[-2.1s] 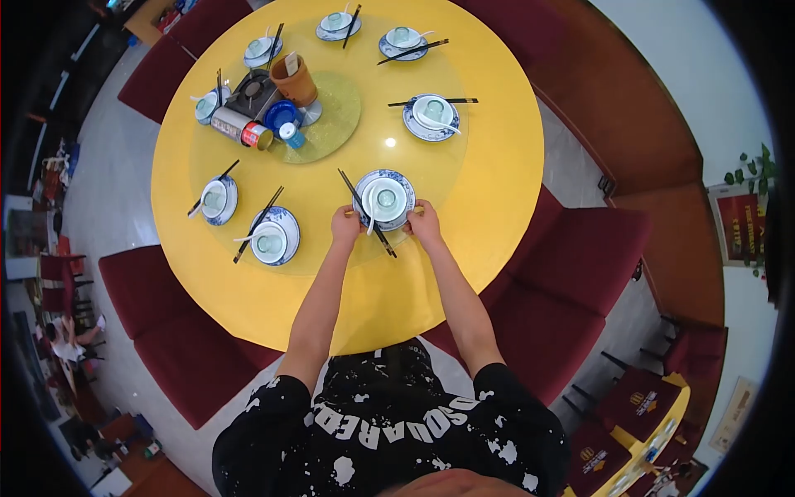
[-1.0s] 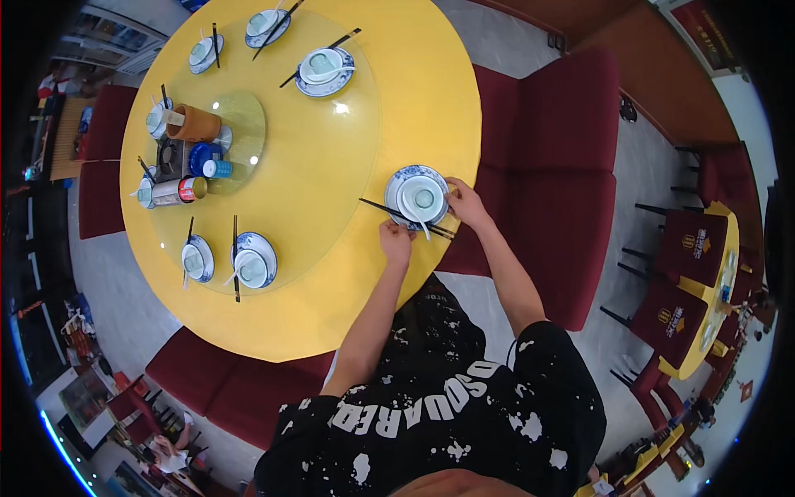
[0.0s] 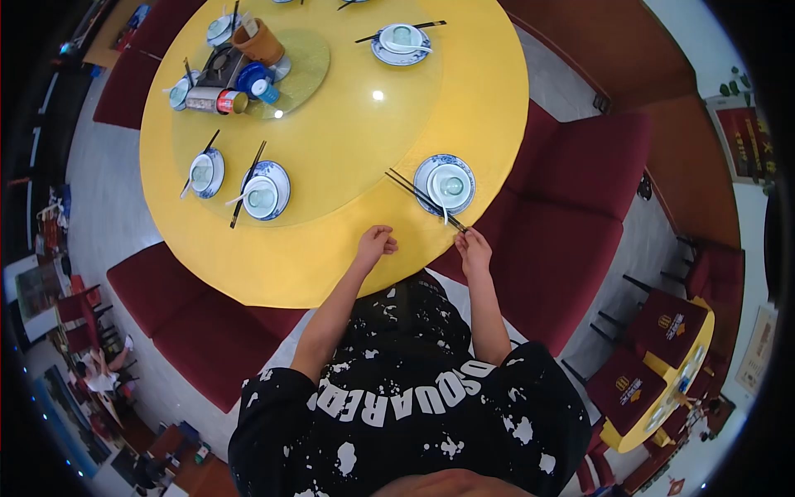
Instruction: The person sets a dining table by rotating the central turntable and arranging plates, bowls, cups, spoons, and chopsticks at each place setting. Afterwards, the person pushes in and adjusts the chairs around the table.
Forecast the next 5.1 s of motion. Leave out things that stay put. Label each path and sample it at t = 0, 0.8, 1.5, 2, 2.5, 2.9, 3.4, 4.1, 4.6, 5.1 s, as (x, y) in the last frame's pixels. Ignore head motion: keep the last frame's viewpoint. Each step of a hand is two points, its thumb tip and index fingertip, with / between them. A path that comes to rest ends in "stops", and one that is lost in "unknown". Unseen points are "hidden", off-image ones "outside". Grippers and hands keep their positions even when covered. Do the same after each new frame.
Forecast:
blue-and-white place setting with chopsticks: (265, 190) (265, 190) (259, 220) (239, 266) stops
left hand: (387, 230)/(391, 229) (205, 236)/(206, 230) (236, 215)/(239, 208) (218, 264)/(221, 258) (217, 262)/(221, 258) (219, 261)/(223, 257) (205, 295)/(208, 295) (393, 319)/(394, 319) (474, 311)/(469, 309) (545, 301)/(540, 303)
right hand: (467, 230)/(465, 227) (321, 216)/(322, 207) (279, 226)/(284, 219) (259, 268)/(261, 260) (258, 269)/(261, 263) (257, 272)/(262, 266) (318, 320)/(323, 315) (480, 364)/(478, 360) (554, 345)/(552, 345) (622, 286)/(624, 286)

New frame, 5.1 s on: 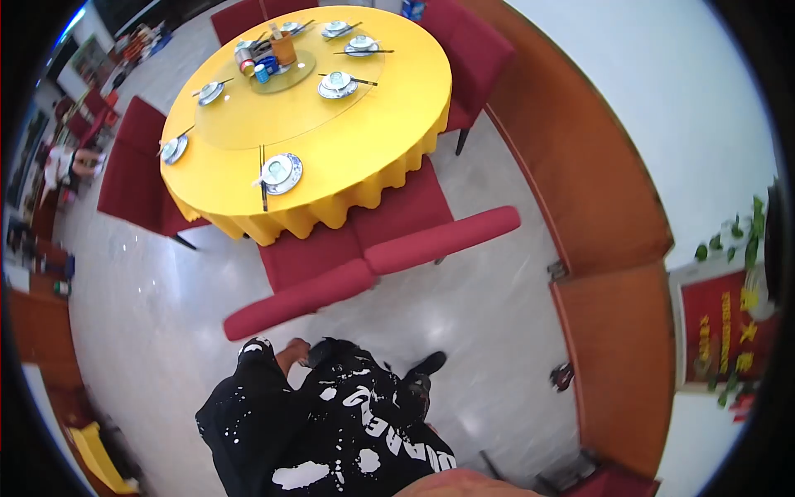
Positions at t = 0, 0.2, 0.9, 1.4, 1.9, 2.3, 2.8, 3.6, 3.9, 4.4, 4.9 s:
blue-and-white place setting with chopsticks: (337, 84) (337, 84) (337, 84) (337, 84) (337, 84) (340, 84) (369, 97) (379, 122) stops
blue-and-white place setting with chopsticks: (361, 46) (361, 46) (361, 46) (361, 46) (361, 46) (361, 46) (361, 46) (361, 46) (361, 46) (361, 46) (379, 48)
left hand: (312, 355)/(309, 356) (379, 342)/(377, 344) (454, 262)/(453, 265) (490, 231)/(490, 234) (368, 107)/(369, 109) (335, 94)/(332, 96) (364, 106)/(361, 107) (368, 139)/(365, 140) (371, 140)/(365, 144) (371, 60)/(365, 65) (381, 55)/(378, 59)
right hand: (417, 422)/(420, 425) (506, 361)/(502, 365) (547, 243)/(546, 247) (470, 108)/(471, 115) (376, 69)/(373, 73) (354, 74)/(351, 77) (385, 89)/(381, 90) (396, 115)/(393, 114) (404, 79)/(401, 83) (375, 41)/(372, 43) (390, 46)/(385, 48)

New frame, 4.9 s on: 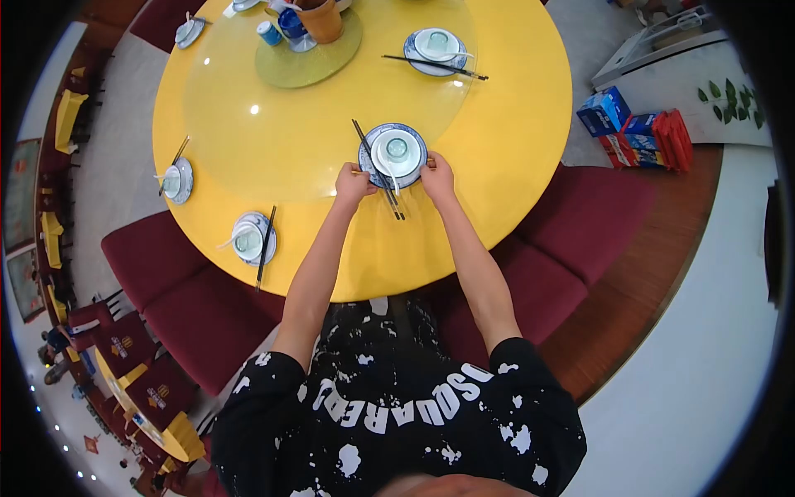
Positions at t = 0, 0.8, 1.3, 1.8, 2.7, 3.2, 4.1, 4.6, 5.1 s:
blue-and-white place setting with chopsticks: (393, 155) (403, 219) stops
left hand: (368, 172)/(363, 169) (381, 235)/(376, 232) (390, 309)/(392, 306) (441, 336)/(441, 332) (559, 269)/(546, 263) (657, 186)/(650, 187) (638, 189)/(635, 188) (526, 110)/(519, 110) (437, 72)/(429, 75)
right hand: (422, 166)/(422, 155) (430, 228)/(433, 219) (449, 342)/(446, 333) (532, 369)/(529, 364) (653, 219)/(650, 213) (668, 183)/(660, 185) (602, 81)/(596, 86) (482, 22)/(471, 24) (446, 20)/(436, 23)

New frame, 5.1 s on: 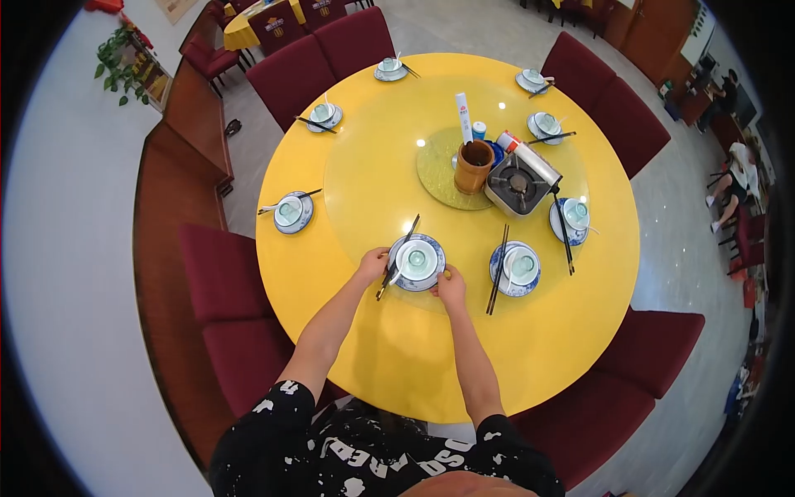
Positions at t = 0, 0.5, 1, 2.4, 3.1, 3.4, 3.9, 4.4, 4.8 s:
blue-and-white place setting with chopsticks: (415, 262) (381, 295) (334, 319) stops
blue-and-white place setting with chopsticks: (515, 268) (515, 268) (515, 268) (515, 268) (515, 268) (515, 268) (517, 267) (529, 304) (542, 346)
left hand: (388, 255)/(392, 250) (355, 291)/(358, 283) (310, 308)/(315, 301) (325, 378)/(325, 370) (431, 426)/(430, 423) (457, 359)/(457, 354) (489, 259)/(486, 255) (504, 308)/(504, 303) (520, 355)/(518, 350)
right hand: (440, 272)/(442, 266) (402, 311)/(407, 303) (348, 336)/(354, 331) (407, 446)/(407, 445) (465, 458)/(462, 455) (498, 433)/(490, 432) (542, 289)/(542, 280) (550, 306)/(550, 297) (564, 344)/(564, 335)

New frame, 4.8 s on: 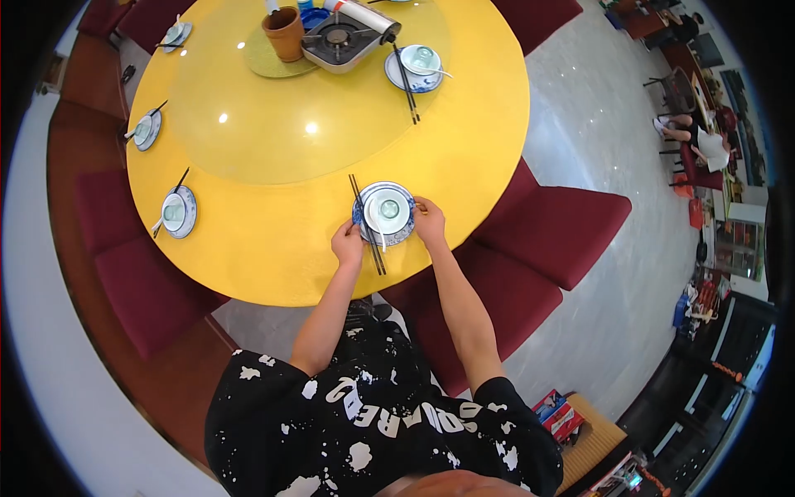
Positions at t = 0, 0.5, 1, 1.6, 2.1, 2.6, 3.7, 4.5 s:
blue-and-white place setting with chopsticks: (415, 68) (415, 68) (415, 68) (415, 68) (415, 68) (415, 68) (418, 68) (460, 81)
left hand: (356, 223)/(356, 219) (362, 229)/(360, 223) (443, 329)/(444, 323) (579, 293)/(572, 283) (636, 221)/(626, 216) (633, 200)/(626, 201) (574, 131)/(568, 131) (451, 92)/(445, 96)
right hand: (415, 209)/(415, 199) (472, 261)/(469, 252) (544, 414)/(545, 409) (575, 348)/(572, 344) (596, 291)/(596, 289) (630, 148)/(628, 149) (445, 59)/(436, 59) (476, 70)/(466, 68)

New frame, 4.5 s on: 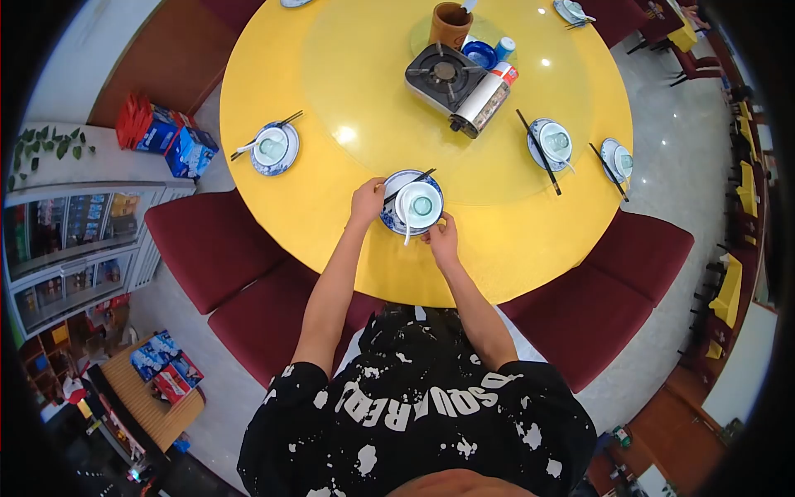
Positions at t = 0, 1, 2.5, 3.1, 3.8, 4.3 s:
blue-and-white place setting with chopsticks: (411, 203) (375, 237) (366, 245) stops
left hand: (383, 184)/(384, 182) (316, 273)/(313, 263) (329, 293)/(327, 286) (428, 357)/(425, 357) (533, 332)/(535, 328) (541, 230)/(535, 222)
right hand: (430, 222)/(435, 213) (396, 256)/(401, 247) (451, 317)/(448, 317) (505, 398)/(503, 396) (632, 356)/(631, 351) (599, 219)/(594, 210)

